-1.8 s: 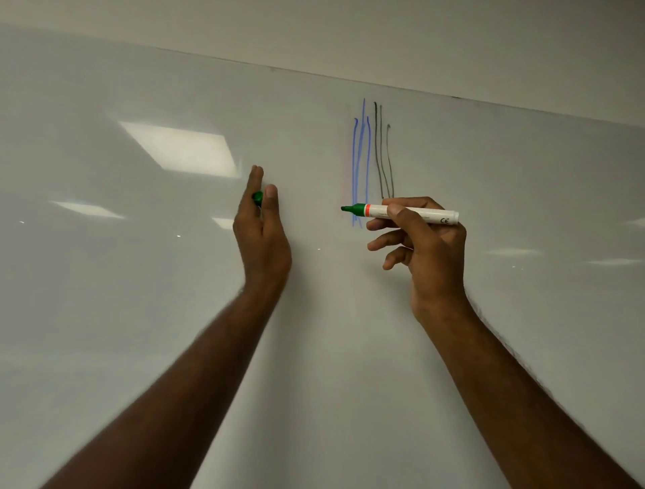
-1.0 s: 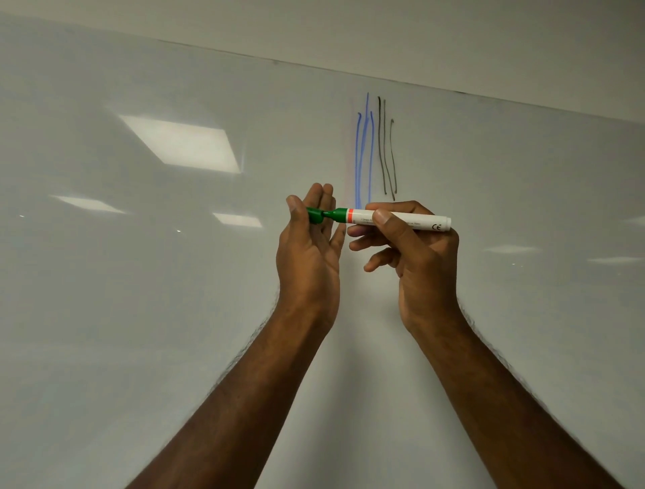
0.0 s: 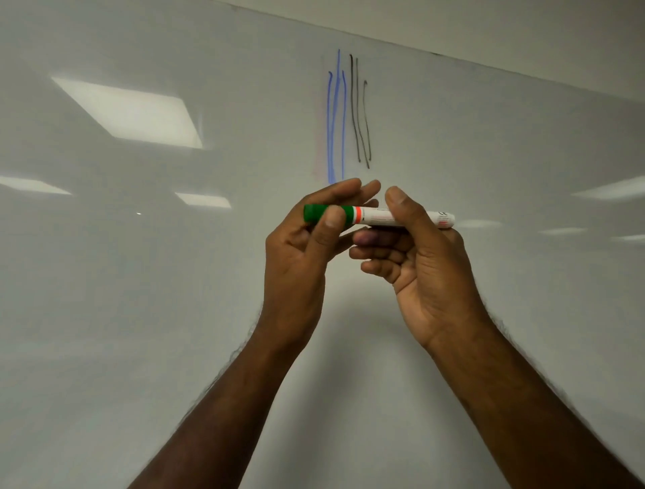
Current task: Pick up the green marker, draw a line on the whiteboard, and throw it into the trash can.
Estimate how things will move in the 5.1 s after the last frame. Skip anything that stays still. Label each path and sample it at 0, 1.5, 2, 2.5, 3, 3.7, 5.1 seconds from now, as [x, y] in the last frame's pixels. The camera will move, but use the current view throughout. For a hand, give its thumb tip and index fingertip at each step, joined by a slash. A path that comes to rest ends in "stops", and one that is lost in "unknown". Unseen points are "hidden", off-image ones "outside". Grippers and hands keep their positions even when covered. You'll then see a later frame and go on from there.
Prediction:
green marker with orange band: [379, 217] outside outside outside outside outside outside
left hand: [331, 207]/[354, 190] outside outside outside outside outside outside
right hand: [395, 194]/[368, 209] outside outside outside outside outside outside

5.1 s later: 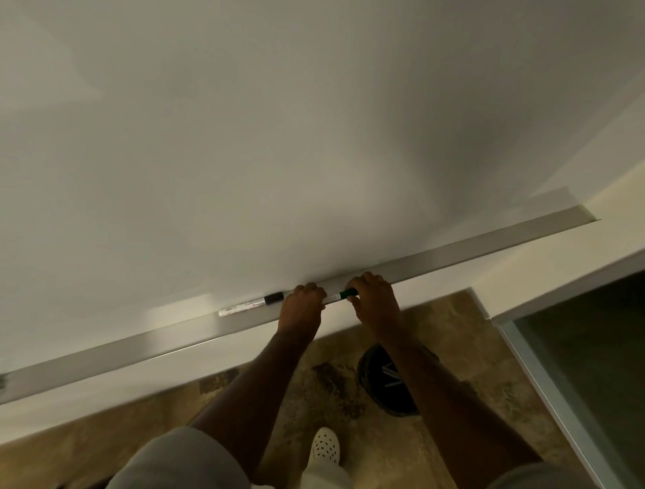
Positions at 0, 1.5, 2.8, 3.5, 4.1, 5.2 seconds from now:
green Camlin marker with black label: [329, 299] outside hidden hidden hidden hidden
right hand: [350, 297]/[351, 290] outside unknown

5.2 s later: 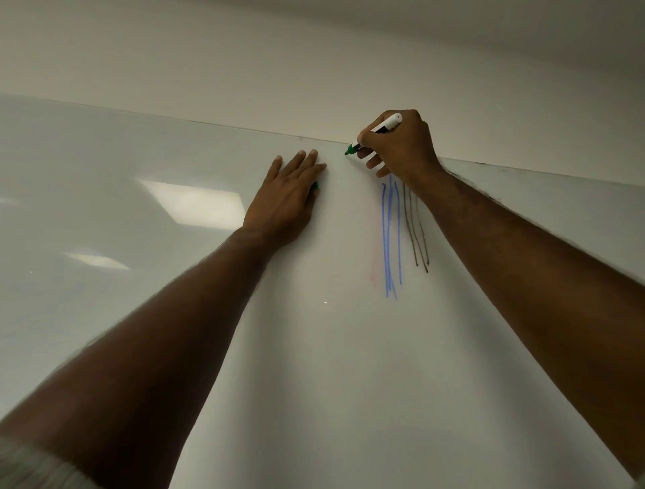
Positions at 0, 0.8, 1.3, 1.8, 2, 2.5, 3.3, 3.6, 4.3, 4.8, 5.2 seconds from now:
green Camlin marker with black label: [374, 134] [384, 223] [391, 168] [402, 254] [407, 260] [463, 325] [431, 380] [419, 375] [476, 415] outside outside
left hand: [312, 185]/[320, 160] [312, 186]/[320, 160] [309, 189]/[321, 167] [302, 205]/[313, 185] [304, 215]/[308, 210] [276, 290]/[292, 296] [314, 340]/[336, 362] [337, 339]/[373, 355] [425, 415]/[432, 381] outside outside
right hand: [365, 138]/[365, 141] [370, 220]/[372, 229] [379, 168]/[380, 173] [383, 250]/[388, 257] [388, 257]/[391, 259] [460, 304]/[430, 305] [430, 368]/[413, 364] [413, 369]/[402, 357] [484, 379]/[470, 402] outside outside

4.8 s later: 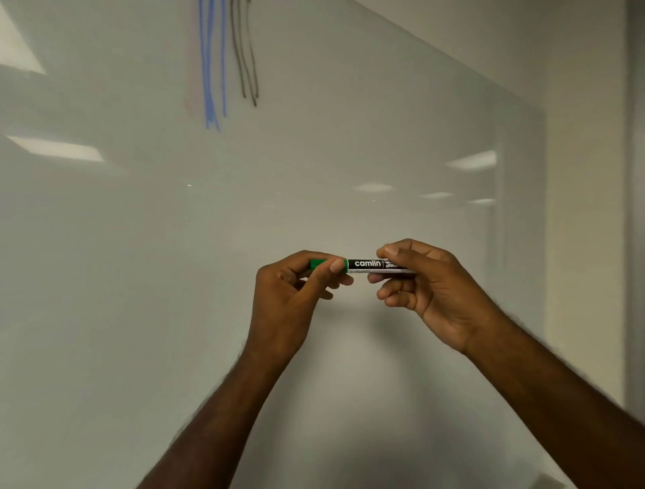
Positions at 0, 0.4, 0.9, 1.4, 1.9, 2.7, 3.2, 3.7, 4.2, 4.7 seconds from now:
green Camlin marker with black label: [367, 265] [458, 296] [525, 366] outside outside outside outside outside stops
left hand: [335, 257]/[345, 257] [429, 285]/[431, 278] [521, 365]/[527, 347] [554, 472]/[559, 455] outside outside outside outside outside outside
right hand: [391, 249]/[376, 256] [489, 287]/[473, 291] [578, 368]/[559, 364] [613, 488]/[598, 480] outside outside outside outside outside outside

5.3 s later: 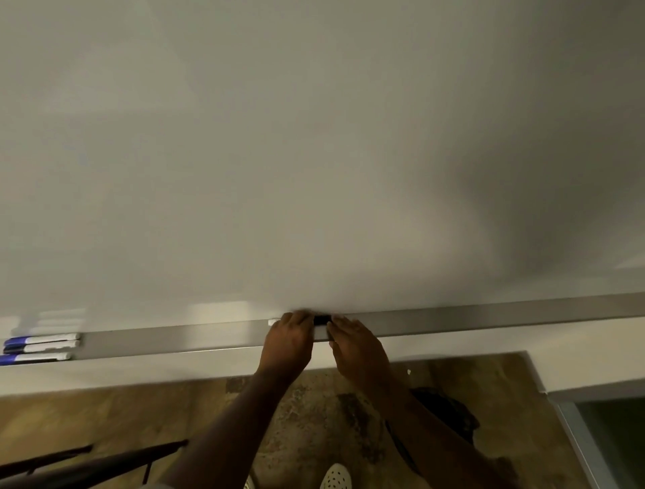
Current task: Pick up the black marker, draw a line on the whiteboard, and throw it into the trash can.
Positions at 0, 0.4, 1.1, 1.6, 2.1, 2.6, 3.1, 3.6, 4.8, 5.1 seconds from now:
black marker: [300, 321] [301, 328] [310, 249] outside hidden hidden hidden hidden hidden hidden
left hand: [306, 338]/[311, 329] [302, 340]/[306, 336] [286, 245]/[289, 239] outside unknown
right hand: [334, 344]/[331, 330] [341, 337]/[339, 321] [331, 276]/[332, 250] outside unknown

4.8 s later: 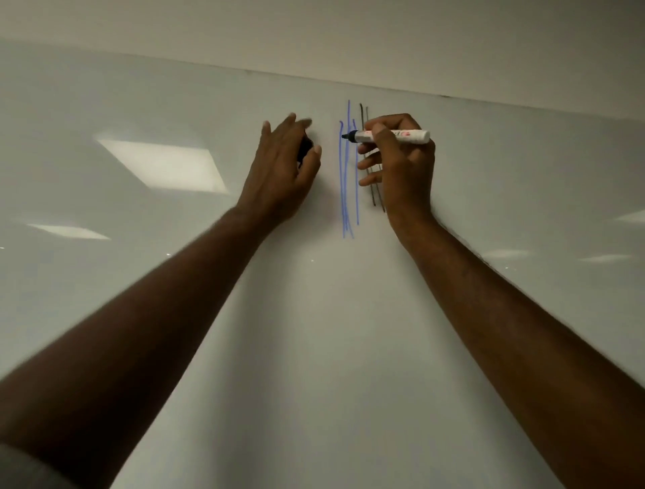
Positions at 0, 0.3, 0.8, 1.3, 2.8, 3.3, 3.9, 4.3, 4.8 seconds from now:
black marker: [386, 136] [365, 87] [364, 141] [364, 107] [381, 282] [359, 313] [359, 334] [404, 361] [549, 483]
left hand: [313, 150]/[311, 147] [299, 134]/[289, 140] [300, 133]/[289, 140] [297, 136]/[289, 144] [241, 232]/[250, 225] [267, 258]/[297, 262] [280, 299]/[304, 287] [356, 372]/[344, 333] [481, 479]/[466, 446]
right hand: [375, 129]/[370, 132] [358, 87]/[356, 92] [352, 136]/[358, 147] [354, 107]/[354, 115] [367, 276]/[367, 273] [340, 314]/[341, 289] [347, 328]/[338, 315] [421, 345]/[389, 348] [612, 456]/[553, 470]

